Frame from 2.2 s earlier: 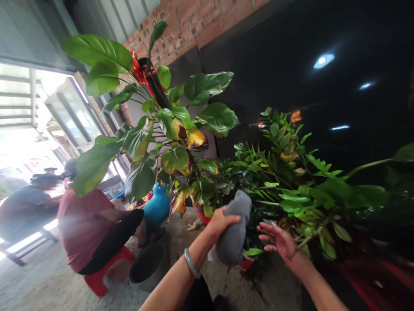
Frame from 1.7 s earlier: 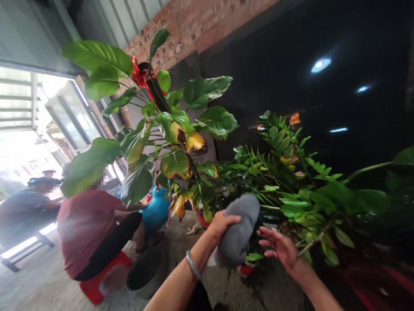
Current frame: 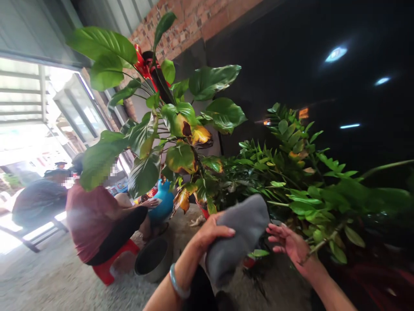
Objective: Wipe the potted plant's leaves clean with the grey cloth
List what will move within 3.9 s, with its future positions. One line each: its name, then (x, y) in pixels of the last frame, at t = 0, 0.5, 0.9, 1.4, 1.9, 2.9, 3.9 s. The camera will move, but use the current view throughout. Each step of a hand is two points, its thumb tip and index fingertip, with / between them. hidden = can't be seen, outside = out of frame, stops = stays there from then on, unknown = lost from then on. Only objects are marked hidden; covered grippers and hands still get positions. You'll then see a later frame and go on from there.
grey cloth: (237, 237) (227, 259) (218, 219) (221, 202) (213, 208) (240, 197) (240, 206)
left hand: (234, 232)/(237, 220) (224, 233)/(226, 237) (220, 207)/(217, 206) (223, 196)/(219, 191) (212, 202)/(211, 202) (242, 197)/(238, 191) (240, 201)/(240, 197)

